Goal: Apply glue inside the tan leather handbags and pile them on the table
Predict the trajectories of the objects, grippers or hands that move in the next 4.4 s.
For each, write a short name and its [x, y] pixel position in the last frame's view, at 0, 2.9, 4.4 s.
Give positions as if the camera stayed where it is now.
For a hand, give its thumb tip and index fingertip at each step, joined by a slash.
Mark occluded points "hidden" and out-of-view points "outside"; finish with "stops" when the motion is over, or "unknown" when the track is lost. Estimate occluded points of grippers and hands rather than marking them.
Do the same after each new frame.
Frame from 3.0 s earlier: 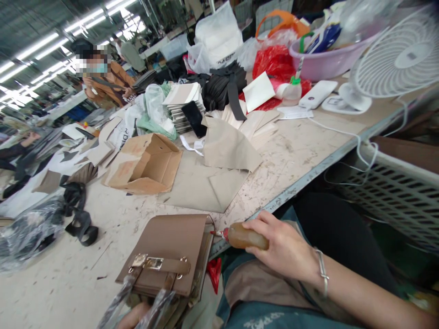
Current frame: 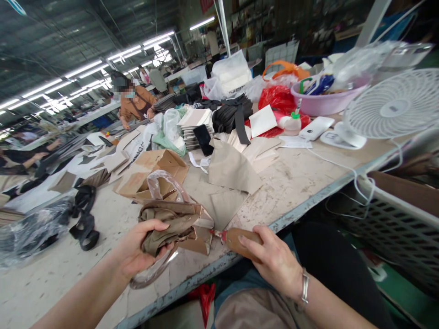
tan leather handbag: [178, 228] [185, 222] [188, 214]
amber glue bottle with red nozzle: [241, 241] [243, 222] [251, 212]
left hand: [170, 229]/[176, 225] [180, 213]/[188, 212] [183, 211]/[187, 209]
right hand: [259, 250]/[241, 239] [260, 229]/[244, 221] [262, 223]/[254, 210]

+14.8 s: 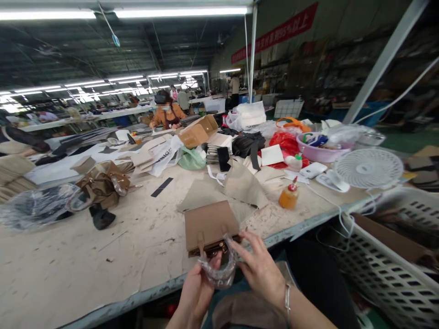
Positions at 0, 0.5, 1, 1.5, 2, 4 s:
tan leather handbag: [212, 230] [210, 238] [215, 231] [212, 238] [222, 235] [230, 252]
left hand: [208, 258]/[211, 253] [216, 271]/[211, 264] [218, 252]/[218, 254] [254, 284]/[256, 283] [206, 226]/[198, 214] [227, 293]/[245, 297]
right hand: [243, 259]/[232, 244] [218, 239]/[219, 238] [222, 226]/[224, 232] [222, 220]/[226, 227] [253, 210]/[251, 211] unknown

